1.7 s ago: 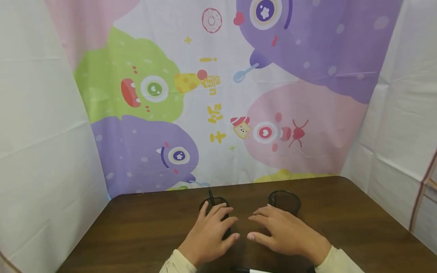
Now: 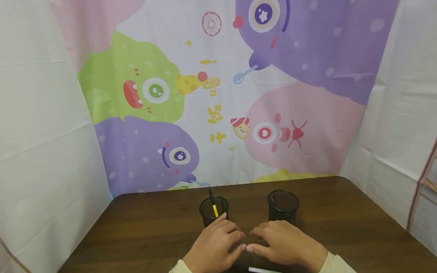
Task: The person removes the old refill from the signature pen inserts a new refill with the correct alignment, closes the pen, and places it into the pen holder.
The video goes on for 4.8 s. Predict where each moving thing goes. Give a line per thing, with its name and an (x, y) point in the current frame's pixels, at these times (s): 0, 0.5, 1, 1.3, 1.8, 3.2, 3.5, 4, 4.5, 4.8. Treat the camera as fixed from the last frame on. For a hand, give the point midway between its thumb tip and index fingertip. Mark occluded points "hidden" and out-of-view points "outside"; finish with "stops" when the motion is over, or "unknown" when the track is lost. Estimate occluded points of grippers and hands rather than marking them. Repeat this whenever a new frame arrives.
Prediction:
black and white signature pen: (258, 270) (258, 270) (258, 270) (258, 270) (255, 269) (257, 264) (257, 264) (257, 263) (257, 255) (256, 253)
left hand: (241, 237) (241, 244) (238, 245) (238, 242) (233, 242) (228, 240) (228, 241) (228, 242) (227, 241) (226, 239)
right hand: (246, 236) (246, 240) (249, 249) (251, 253) (251, 260) (254, 259) (254, 259) (255, 259) (256, 251) (255, 249)

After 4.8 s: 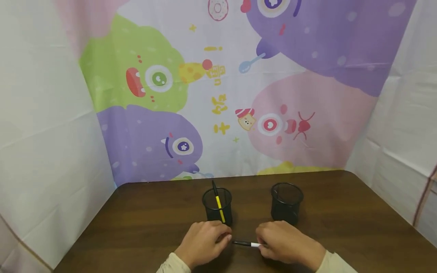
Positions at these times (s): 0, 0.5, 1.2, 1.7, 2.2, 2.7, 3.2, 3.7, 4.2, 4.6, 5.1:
black and white signature pen: (259, 245) (257, 243) (256, 241) (254, 239) (253, 237) (249, 236) (247, 232) stops
right hand: (258, 241) (255, 239) (255, 238) (254, 236) (253, 234) (250, 233) (246, 231) stops

